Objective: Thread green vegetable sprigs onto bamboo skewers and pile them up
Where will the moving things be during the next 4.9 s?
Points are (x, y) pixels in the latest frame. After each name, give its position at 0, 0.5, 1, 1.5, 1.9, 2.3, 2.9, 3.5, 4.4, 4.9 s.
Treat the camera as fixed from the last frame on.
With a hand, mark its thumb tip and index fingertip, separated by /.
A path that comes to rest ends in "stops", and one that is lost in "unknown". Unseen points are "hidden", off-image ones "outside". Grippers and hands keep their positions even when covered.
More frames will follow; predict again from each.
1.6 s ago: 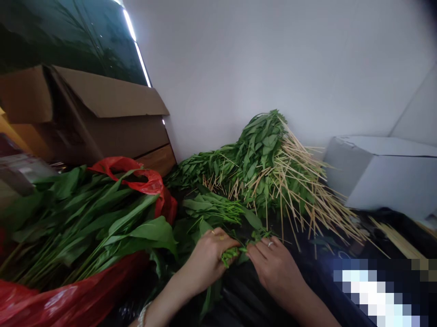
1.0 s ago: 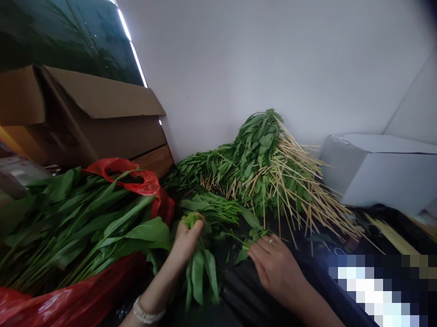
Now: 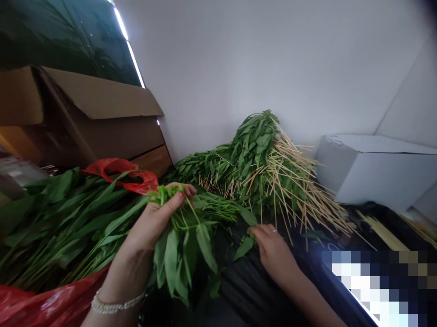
bunch of green sprigs: (181, 232) (198, 193) (209, 214) stops
small green sprig with broad leaf: (244, 245) (244, 245) (244, 245) (244, 245) (251, 247) (252, 260) (249, 282) (249, 282) (241, 273) hidden
left hand: (188, 193)/(188, 194) (217, 181)/(216, 176) (231, 212)/(231, 192) (216, 286)/(215, 272) (221, 256)/(221, 258) (223, 250)/(222, 252) (218, 239)/(218, 252) (246, 250)/(244, 237) (211, 236)/(214, 237) (219, 254)/(223, 252)
right hand: (262, 238)/(248, 231) (261, 247)/(249, 250) (261, 248)/(248, 251) (262, 250)/(248, 253) (257, 242)/(249, 241) (257, 248)/(243, 240) (253, 232)/(250, 240) (288, 212)/(278, 213) (257, 254)/(255, 261) (252, 237)/(250, 245)

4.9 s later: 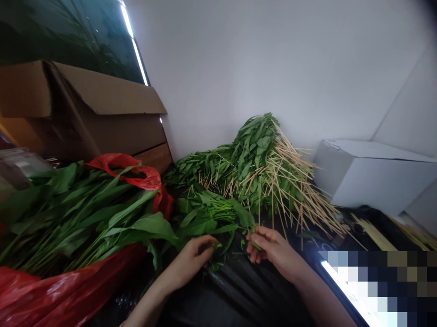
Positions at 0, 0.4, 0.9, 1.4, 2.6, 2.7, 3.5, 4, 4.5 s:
left hand: (218, 250)/(221, 248) (225, 259)/(224, 252) (234, 220)/(232, 224) (223, 220)/(221, 209) (228, 217)/(231, 219) (220, 230)/(224, 232) (246, 281)/(252, 273) (203, 262)/(212, 255) unknown
right hand: (249, 234)/(247, 241) (251, 233)/(249, 241) (245, 243)/(241, 248) (293, 212)/(286, 212) (256, 232)/(256, 231) (259, 237)/(259, 234) (267, 238)/(259, 241) (266, 240)/(260, 244) (259, 242)/(255, 245)

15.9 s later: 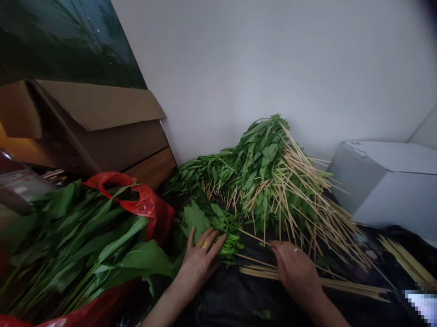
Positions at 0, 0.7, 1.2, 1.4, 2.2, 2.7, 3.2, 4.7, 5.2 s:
bunch of green sprigs: (210, 232) (206, 248) (209, 251) stops
bamboo skewer: (290, 255) (292, 260) (300, 263) (299, 263) (295, 261) (297, 260) (297, 262) (280, 275) (280, 277)
green leafy sprig: hidden hidden hidden hidden (224, 228) (210, 194) hidden (217, 269) (219, 270)
left hand: (219, 258)/(225, 235) (216, 260)/(221, 258) (236, 245)/(240, 241) (222, 228)/(226, 223) (237, 228)/(241, 224) (211, 187)/(208, 177) unknown
right hand: (277, 252)/(269, 246) (266, 245)/(258, 233) (268, 247)/(263, 236) (268, 246)/(264, 236) (270, 245)/(265, 234) (271, 245)/(266, 234) (272, 248)/(265, 236) (260, 266)/(247, 250) (258, 267)/(246, 252)

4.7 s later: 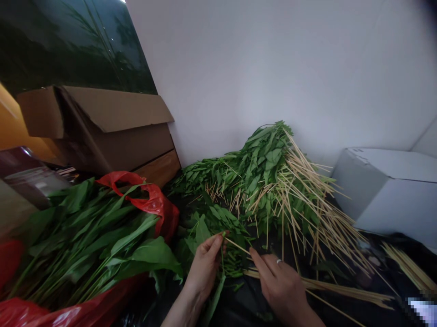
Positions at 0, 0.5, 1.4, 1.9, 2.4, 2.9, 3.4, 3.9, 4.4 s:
green leafy sprig: (222, 268) (224, 269) (259, 282) (260, 284) (258, 286) (253, 286) stops
green leafy sprig: hidden hidden hidden (215, 224) (221, 232) (222, 236) (225, 239) stops
left hand: (224, 237)/(227, 233) (226, 238)/(227, 235) (224, 241)/(228, 238) (217, 225)/(221, 217) (221, 230)/(222, 222) (228, 236)/(226, 227) (229, 238)/(228, 229) (227, 238)/(227, 231) (222, 235)/(226, 227)
right hand: (263, 266)/(251, 250) (261, 267)/(250, 253) (271, 259)/(259, 249) (268, 260)/(257, 249) (266, 262)/(257, 250) (266, 263)/(255, 250) stops

